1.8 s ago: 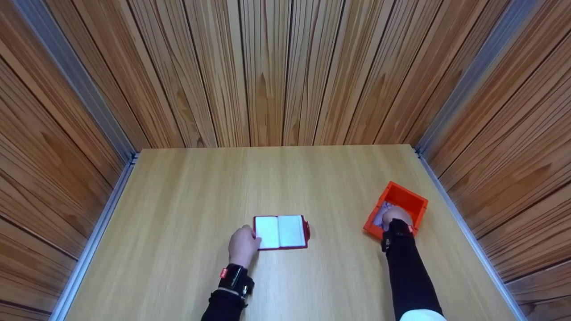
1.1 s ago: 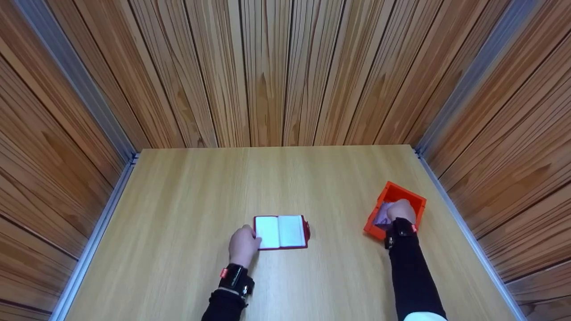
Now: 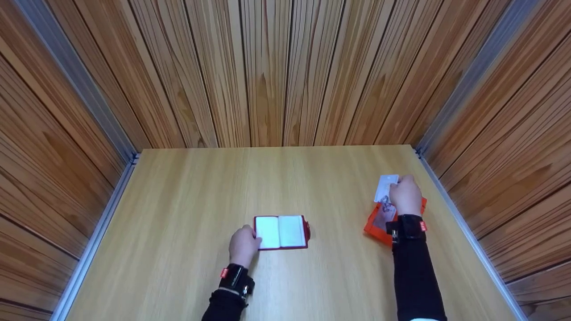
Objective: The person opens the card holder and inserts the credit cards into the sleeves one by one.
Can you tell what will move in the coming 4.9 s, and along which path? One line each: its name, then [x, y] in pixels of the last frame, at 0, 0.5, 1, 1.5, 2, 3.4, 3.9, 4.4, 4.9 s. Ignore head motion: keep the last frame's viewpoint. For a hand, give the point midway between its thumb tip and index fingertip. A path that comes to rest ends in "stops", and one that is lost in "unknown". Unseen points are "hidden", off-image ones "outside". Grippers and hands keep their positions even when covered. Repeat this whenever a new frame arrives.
white printed credit card: [385, 189] [360, 188] [334, 195] [305, 211] [289, 221] [282, 230] [279, 231] [275, 232] [270, 232]
right hand: [401, 184] [374, 182] [346, 189] [316, 204] [299, 214] [292, 225] [290, 225] [286, 224] [281, 226]

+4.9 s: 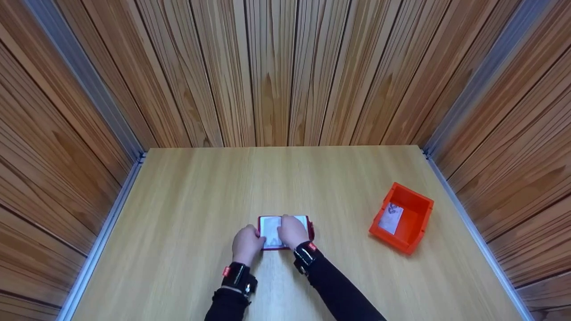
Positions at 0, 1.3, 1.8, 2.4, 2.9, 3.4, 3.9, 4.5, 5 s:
right hand: [285, 226] [292, 218] [304, 215] [307, 221] [306, 222] [305, 225] [302, 227] [296, 229] [294, 229]

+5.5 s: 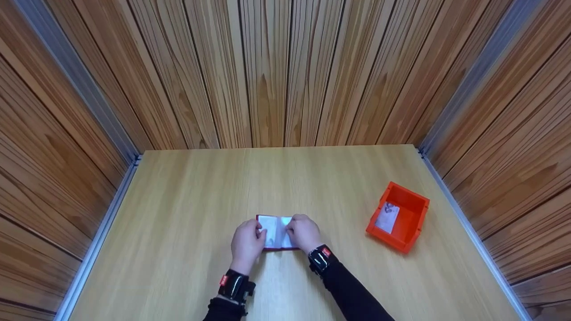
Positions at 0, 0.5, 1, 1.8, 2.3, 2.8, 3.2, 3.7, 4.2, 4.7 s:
left hand: [268, 231] [284, 241] [285, 240] [281, 238] [277, 239] [269, 232] [264, 232] [262, 236] stops
right hand: [292, 230] [292, 230] [292, 230] [292, 229] [297, 220] [302, 224] [303, 226] stops

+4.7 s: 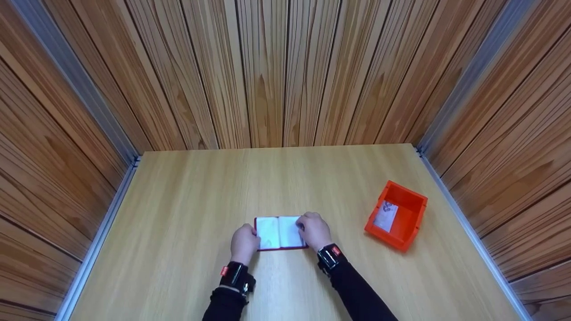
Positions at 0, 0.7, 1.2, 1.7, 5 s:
right hand: [303, 228] [330, 207] [366, 198] [390, 199] unknown

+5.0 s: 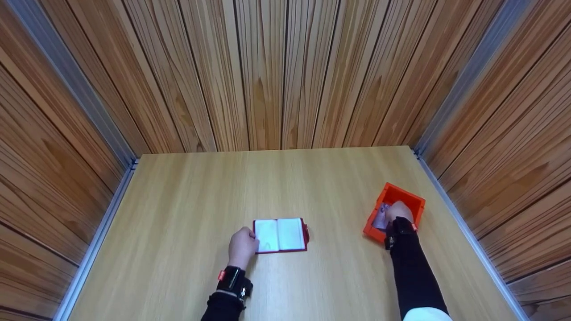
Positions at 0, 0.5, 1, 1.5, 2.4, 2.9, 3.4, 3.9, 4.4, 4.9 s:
white printed credit card: hidden hidden hidden [389, 191] [347, 195] [326, 204] [304, 215] [291, 224] [284, 228] [282, 230]

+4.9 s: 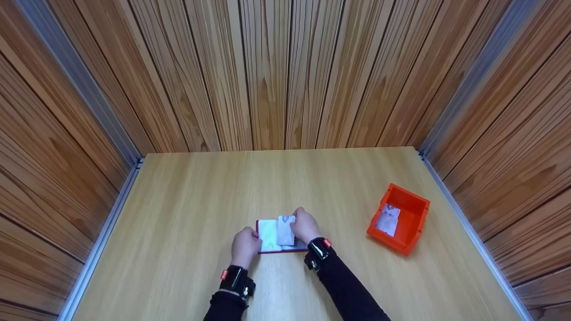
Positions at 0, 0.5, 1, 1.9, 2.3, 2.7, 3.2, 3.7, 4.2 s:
white printed credit card: [285, 230] [285, 233] [284, 233] [279, 234] [274, 235] stops
right hand: [298, 221] [296, 225] [294, 223] [289, 224] [285, 224] [282, 224] [282, 226] [284, 224] [297, 215]

